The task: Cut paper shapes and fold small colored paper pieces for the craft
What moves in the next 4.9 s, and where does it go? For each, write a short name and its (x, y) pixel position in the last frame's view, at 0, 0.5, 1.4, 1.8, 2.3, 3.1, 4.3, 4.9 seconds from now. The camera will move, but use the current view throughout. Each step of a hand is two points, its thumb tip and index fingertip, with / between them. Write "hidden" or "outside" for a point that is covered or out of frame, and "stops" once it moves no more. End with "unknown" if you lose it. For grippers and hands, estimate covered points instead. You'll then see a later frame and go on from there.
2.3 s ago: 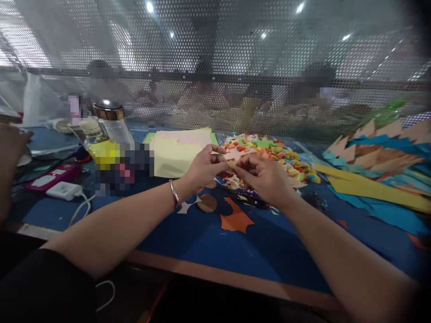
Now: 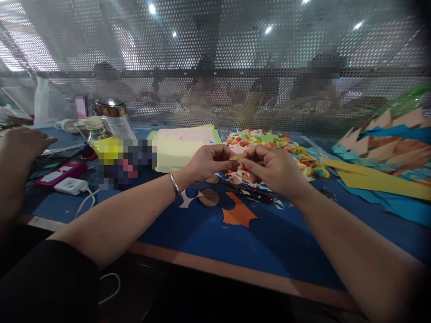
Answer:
left hand: (242, 166)/(234, 162) (242, 160)/(231, 160) (244, 158)/(234, 159) (241, 151)/(237, 157) (237, 148)/(233, 155) (234, 147)/(232, 154) (238, 150)/(234, 155) (232, 154)/(230, 156)

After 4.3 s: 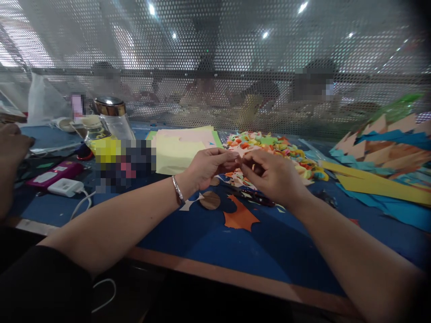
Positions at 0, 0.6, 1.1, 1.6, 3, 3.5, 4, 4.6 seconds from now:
left hand: (240, 152)/(236, 157) (233, 156)/(231, 158) (233, 158)/(231, 159) (233, 159)/(232, 160) (254, 163)/(240, 164) (241, 160)/(240, 164) stops

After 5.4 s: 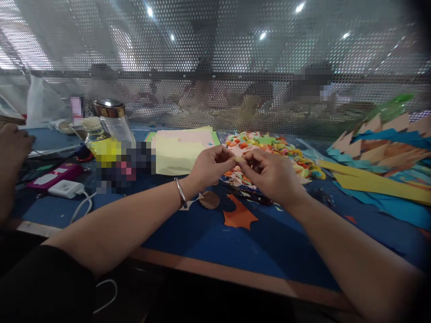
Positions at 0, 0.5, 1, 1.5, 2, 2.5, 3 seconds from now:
left hand: (237, 161)/(233, 162) (237, 169)/(232, 166) (240, 166)/(230, 156) (239, 165)/(229, 155) (238, 165)/(230, 154) (248, 166)/(246, 157) (243, 163)/(240, 154)
right hand: (237, 162)/(244, 170) (236, 167)/(241, 173) (241, 162)/(239, 166) (243, 160)/(241, 163) (244, 159)/(244, 163) (245, 159)/(247, 162) (240, 158)/(244, 157)

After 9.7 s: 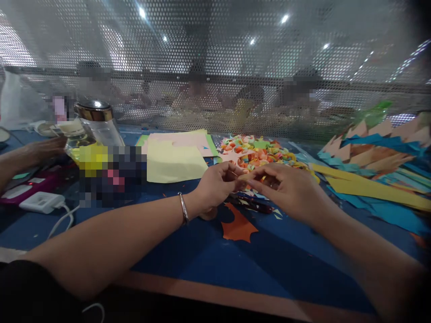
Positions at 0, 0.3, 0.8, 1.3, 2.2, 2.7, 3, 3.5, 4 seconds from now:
left hand: (254, 186)/(241, 177) (250, 183)/(240, 178) (248, 190)/(247, 177) (253, 182)/(242, 182) (245, 178)/(241, 174) (246, 173)/(242, 169) (245, 172)/(240, 165) (249, 176)/(240, 166) (250, 177)/(241, 166)

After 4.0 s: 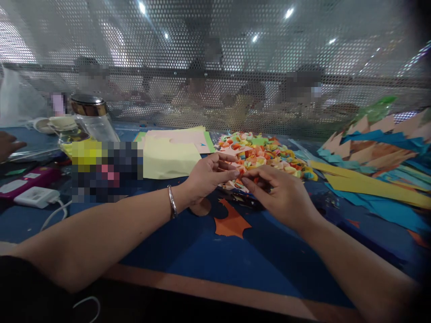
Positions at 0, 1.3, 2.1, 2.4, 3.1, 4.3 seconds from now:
left hand: (244, 173)/(236, 163) (244, 176)/(237, 164) (244, 176)/(238, 173) (244, 175)/(237, 172) (244, 175)/(236, 164) (245, 180)/(237, 164)

